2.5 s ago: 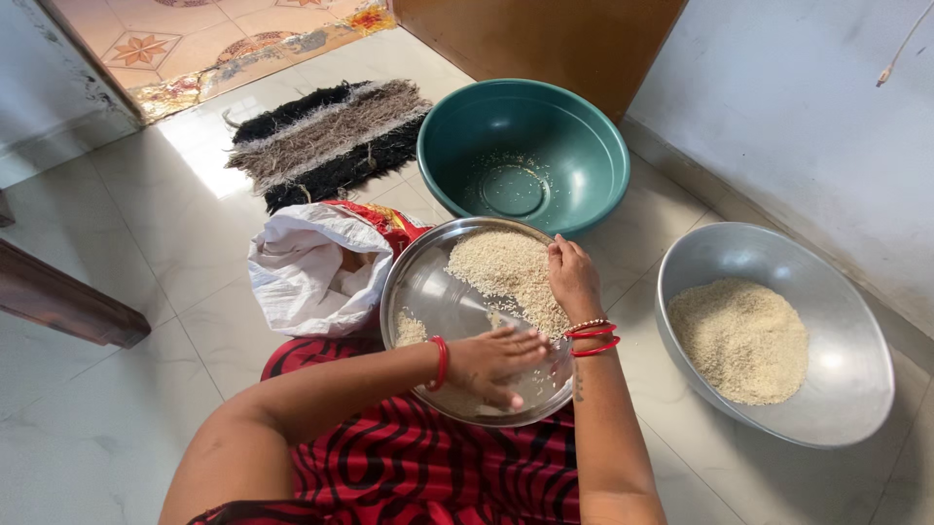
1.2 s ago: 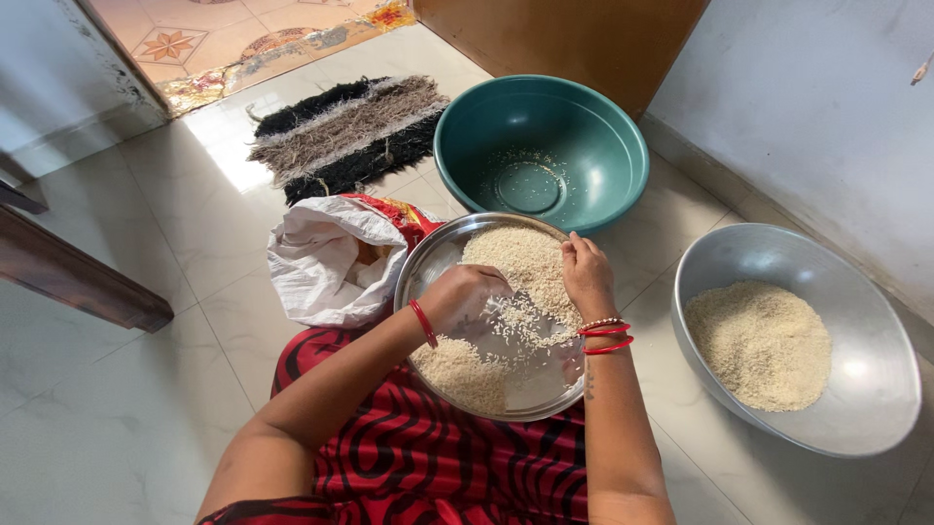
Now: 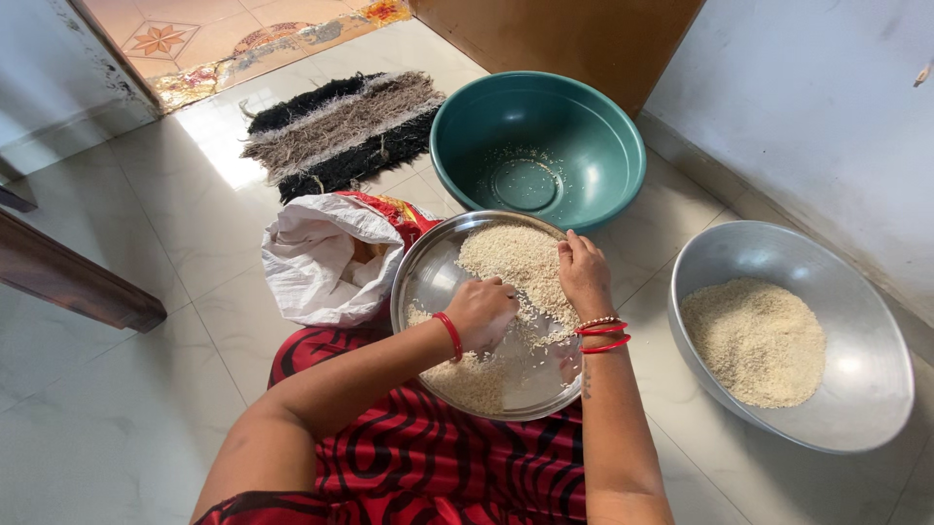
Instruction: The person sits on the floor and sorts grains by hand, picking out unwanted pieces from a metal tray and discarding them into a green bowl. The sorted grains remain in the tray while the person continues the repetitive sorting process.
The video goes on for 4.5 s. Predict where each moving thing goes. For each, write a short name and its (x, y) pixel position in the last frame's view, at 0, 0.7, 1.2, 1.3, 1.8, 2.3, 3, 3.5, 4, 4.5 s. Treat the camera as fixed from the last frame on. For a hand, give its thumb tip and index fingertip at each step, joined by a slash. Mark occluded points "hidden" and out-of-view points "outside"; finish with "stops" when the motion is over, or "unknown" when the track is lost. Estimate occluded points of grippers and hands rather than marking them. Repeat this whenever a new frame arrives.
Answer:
left hand: (501, 327)/(504, 318) (527, 285)/(529, 293) (497, 332)/(511, 321) (495, 326)/(514, 318) (512, 325)/(513, 312) (501, 323)/(511, 312) (533, 234)/(534, 236) (526, 313)/(523, 313) (530, 297)/(527, 286) (516, 313)/(517, 318)

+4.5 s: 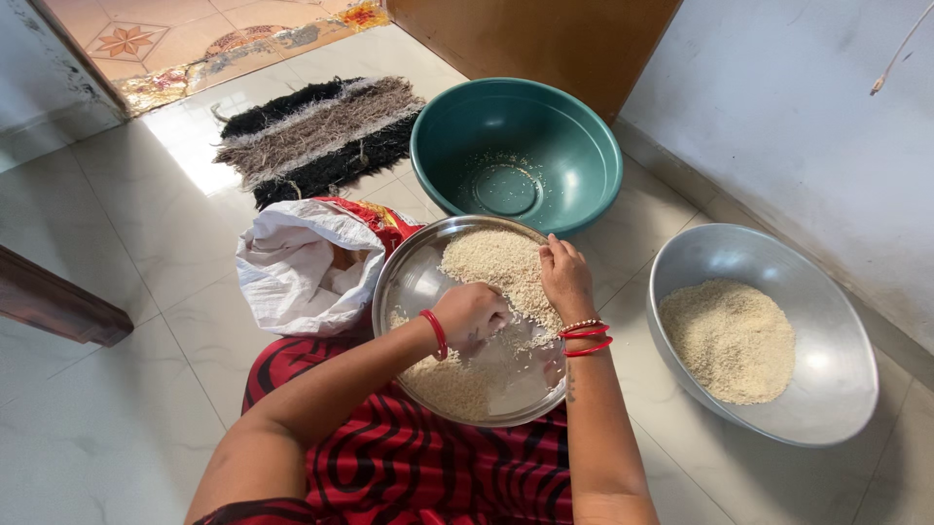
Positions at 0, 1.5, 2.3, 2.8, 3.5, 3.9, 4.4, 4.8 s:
left hand: (499, 320)/(499, 324) (509, 340)/(507, 340) (507, 336)/(506, 322) (484, 199)/(495, 187) (465, 312)/(486, 301) (476, 335)/(495, 333) (498, 359)/(506, 364) (496, 353)/(508, 357)

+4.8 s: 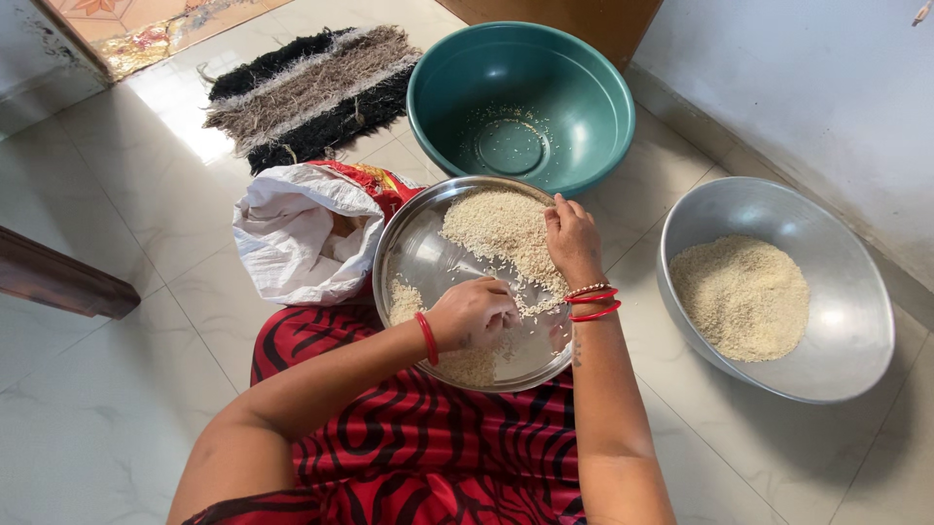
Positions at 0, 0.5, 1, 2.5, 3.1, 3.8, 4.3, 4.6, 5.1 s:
left hand: (497, 318)/(509, 322) (472, 316)/(479, 318) (483, 337)/(502, 330) (522, 326)/(526, 320) (535, 219)/(540, 214) (543, 312)/(541, 306) (548, 193)/(540, 182) (633, 484)/(649, 482) (593, 466)/(608, 463)

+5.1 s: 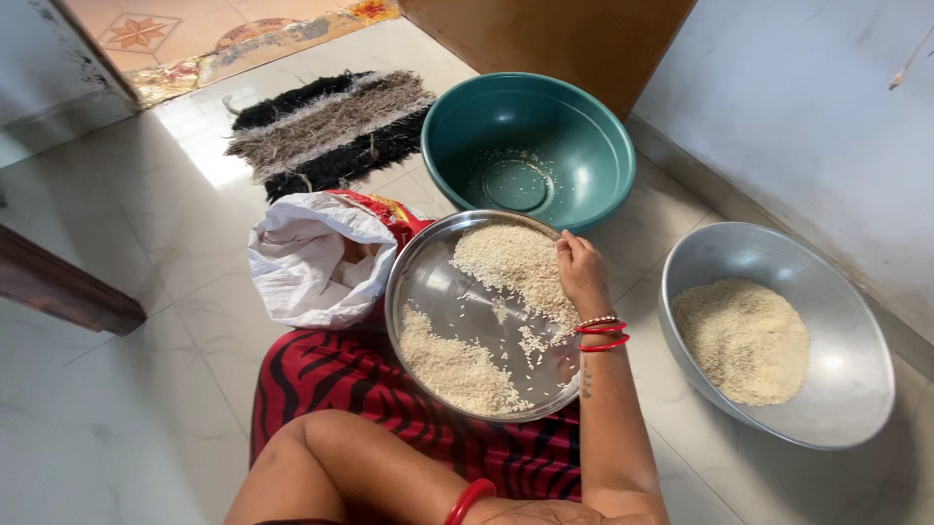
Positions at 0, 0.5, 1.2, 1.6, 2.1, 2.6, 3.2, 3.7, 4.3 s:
left hand: (606, 496)/(620, 495) (569, 486)/(584, 487) (460, 335)/(466, 330) (527, 343)/(532, 306) (570, 356)/(587, 328) (515, 308)/(537, 314) (517, 324)/(515, 330) (516, 339)/(518, 335) (532, 254)/(541, 238)
right hand: (560, 242)/(563, 232) (560, 244)/(563, 234) (576, 241)/(579, 242) (589, 234)/(576, 243) stops

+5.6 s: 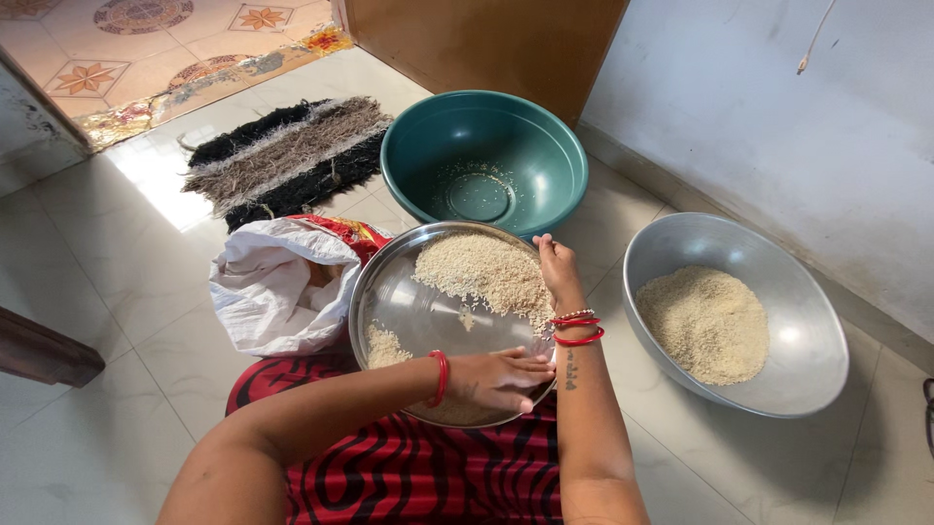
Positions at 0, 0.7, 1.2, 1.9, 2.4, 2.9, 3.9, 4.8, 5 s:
left hand: (530, 402)/(552, 361) (502, 375)/(499, 385) (526, 335)/(541, 333) (457, 294)/(477, 296) (437, 323)/(436, 326) (426, 305)/(424, 306) (456, 305)/(454, 308) (474, 300)/(472, 310) (478, 285)/(481, 293)

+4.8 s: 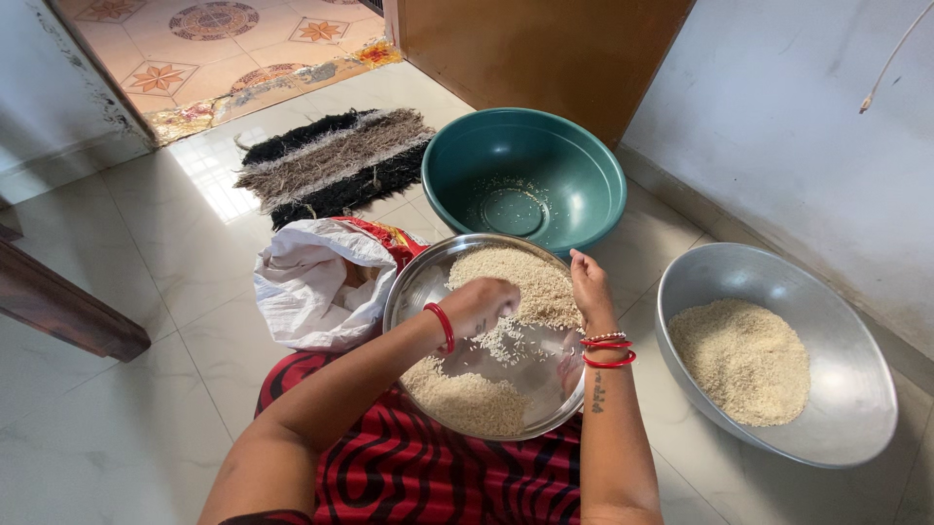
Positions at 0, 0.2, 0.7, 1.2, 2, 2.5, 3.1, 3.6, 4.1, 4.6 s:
left hand: (510, 308)/(507, 318) (515, 295)/(517, 303) (481, 323)/(467, 312) (486, 329)/(489, 330) (474, 300)/(494, 300) (465, 340)/(475, 332) (466, 342)/(472, 337) (478, 341)/(478, 334) (474, 251)/(482, 252) (448, 305)/(448, 311)

